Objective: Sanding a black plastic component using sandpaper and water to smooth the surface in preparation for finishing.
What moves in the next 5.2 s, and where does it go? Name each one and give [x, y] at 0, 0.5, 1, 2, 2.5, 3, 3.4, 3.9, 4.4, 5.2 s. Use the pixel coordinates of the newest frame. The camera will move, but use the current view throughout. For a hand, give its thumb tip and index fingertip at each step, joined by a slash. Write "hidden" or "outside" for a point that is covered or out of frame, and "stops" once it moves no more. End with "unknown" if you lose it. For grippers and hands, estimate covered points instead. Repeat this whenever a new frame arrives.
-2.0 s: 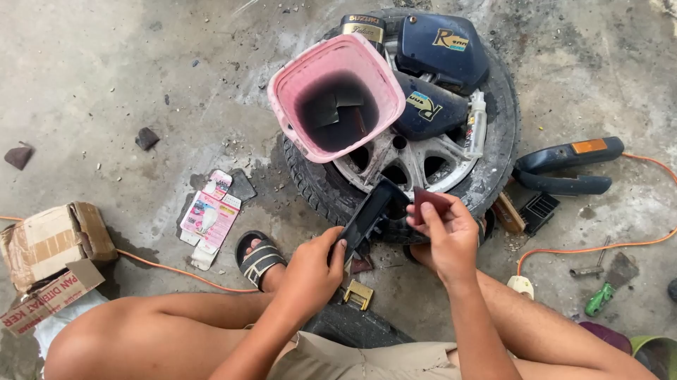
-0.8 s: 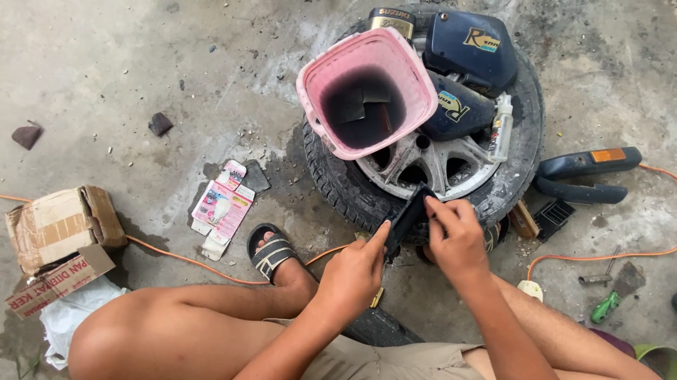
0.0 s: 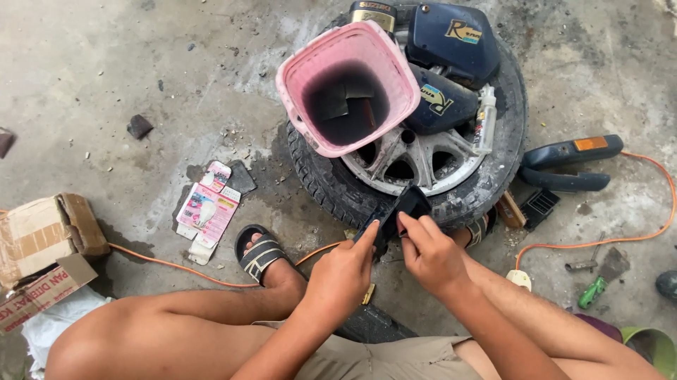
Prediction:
black plastic component: [388, 223] [388, 224] [390, 226] [390, 226] [390, 224] [391, 226] [390, 225] [373, 210] [389, 221] [387, 223]
folded maroon sandpaper: [403, 231] [404, 222] [413, 214] [412, 212] [406, 217] [410, 218] [411, 217] [453, 206] [422, 208] [406, 217]
left hand: [370, 255]/[372, 224] [367, 256]/[371, 227] [363, 258]/[369, 229] [368, 258]/[372, 228] [372, 255]/[375, 224] [371, 257]/[374, 228] [370, 256]/[373, 227] [339, 232]/[345, 205] [359, 246]/[367, 221] [369, 252]/[374, 225]
right hand: [409, 238]/[401, 214] [414, 237]/[405, 214] [421, 224]/[413, 205] [421, 221]/[413, 200] [418, 228]/[408, 200] [418, 229]/[411, 205] [413, 231]/[404, 210] [456, 204]/[453, 211] [417, 214]/[414, 199] [400, 228]/[409, 205]

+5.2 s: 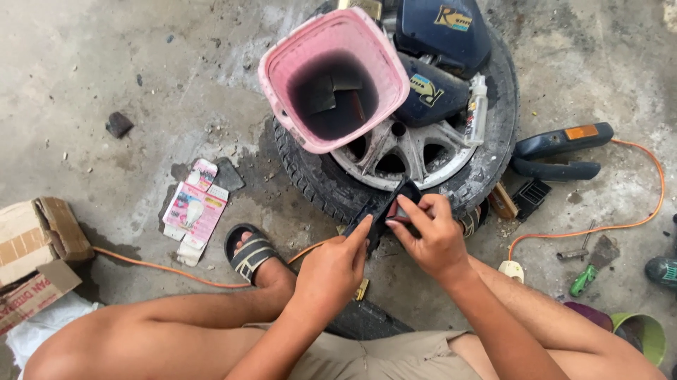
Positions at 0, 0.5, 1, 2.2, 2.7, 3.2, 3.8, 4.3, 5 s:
black plastic component: [380, 217] [378, 222] [376, 219] [379, 219] [380, 219] [381, 216] [380, 207] [375, 196] [376, 202]
folded maroon sandpaper: [399, 211] [399, 214] [394, 212] [391, 211] [398, 197] [400, 196] [395, 192] [398, 173] [399, 176]
left hand: [362, 248]/[367, 219] [358, 247]/[365, 221] [358, 248]/[362, 221] [359, 246]/[362, 218] [358, 248]/[361, 220] [358, 243]/[365, 216] [367, 229]/[365, 206] [370, 222]/[363, 189] [368, 228]/[365, 194]
right hand: [393, 222]/[402, 199] [385, 225]/[397, 203] [388, 224]/[395, 204] [399, 220]/[394, 204] [405, 214]/[401, 192] [405, 209]/[398, 191] [401, 213]/[399, 185] [405, 192]/[394, 168] [411, 195]/[398, 172]

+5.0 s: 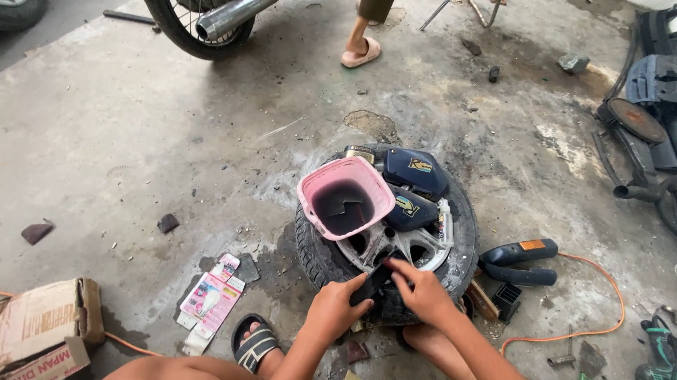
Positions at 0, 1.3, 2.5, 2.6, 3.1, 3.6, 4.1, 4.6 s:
folded maroon sandpaper: [388, 264] [382, 278] [383, 279] [385, 279] [382, 279] [387, 272] stops
right hand: [398, 279]/[387, 262] [391, 292]/[382, 276] [393, 295]/[384, 278] [400, 291]/[387, 274] [397, 291]/[383, 274] [402, 285]/[390, 267] stops

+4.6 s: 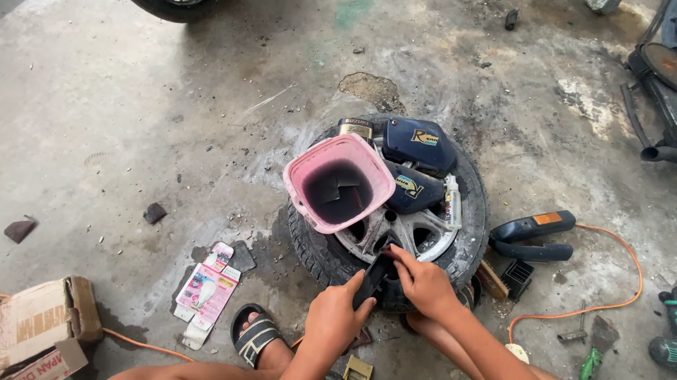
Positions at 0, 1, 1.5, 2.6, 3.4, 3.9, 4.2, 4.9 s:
black plastic component: [372, 279] [374, 274] [387, 269] [394, 259] [390, 268] [389, 261] [390, 260] [393, 269]
folded maroon sandpaper: [389, 252] [403, 246] [406, 236] [406, 249] [415, 250] [406, 260] stops
left hand: [368, 304]/[359, 275] [367, 304]/[360, 273] [380, 290]/[373, 262] [371, 265]/[371, 253] [362, 271]/[365, 261] [364, 270]/[368, 253] [368, 268]/[364, 259] [369, 271]/[370, 259]
right hand: [401, 267]/[394, 248] [405, 254]/[394, 247] [406, 243]/[401, 240] [415, 263]/[408, 251] [413, 259]/[415, 269] [416, 273]/[408, 263] [416, 279]/[407, 265] [415, 273]/[407, 263]

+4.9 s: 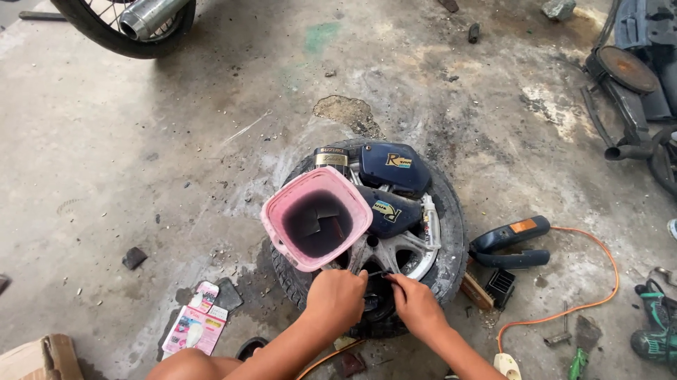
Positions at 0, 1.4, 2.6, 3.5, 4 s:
folded maroon sandpaper: [389, 278] [382, 290] [401, 288] [388, 274] [389, 276]
left hand: [352, 293]/[352, 280] [353, 317]/[354, 287] [343, 318]/[341, 289] [360, 312]/[359, 283] [364, 318]/[361, 291]
right hand: [397, 289]/[389, 279] [399, 304]/[392, 286] [399, 292]/[394, 289] [385, 279]/[380, 295] [391, 279]/[382, 287]

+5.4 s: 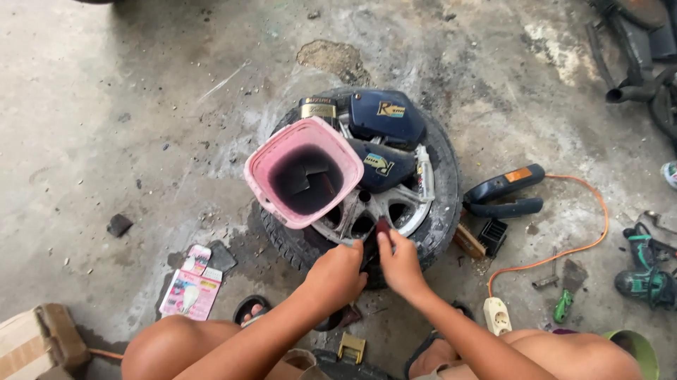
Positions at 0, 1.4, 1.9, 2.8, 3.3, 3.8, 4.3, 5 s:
black plastic component: [370, 251] [368, 263] [369, 264] [369, 262] [350, 250] [345, 238] [355, 246] [358, 251]
folded maroon sandpaper: [383, 227] [374, 236] [375, 234] [378, 231] [407, 213] [393, 220] [392, 229] [374, 240]
left hand: [359, 277]/[353, 254] [356, 270]/[352, 246] [354, 266]/[353, 245] [352, 277]/[350, 254] [339, 274]/[335, 249] [334, 255]/[327, 231] [341, 268]/[339, 239] [344, 271]/[341, 243]
right hand: [382, 237]/[378, 242] [372, 251]/[364, 258] [373, 248]/[364, 251] [378, 242]/[372, 245] [412, 218]/[405, 218] [395, 223]/[386, 221] [391, 234]/[385, 238] [391, 250]/[375, 235]

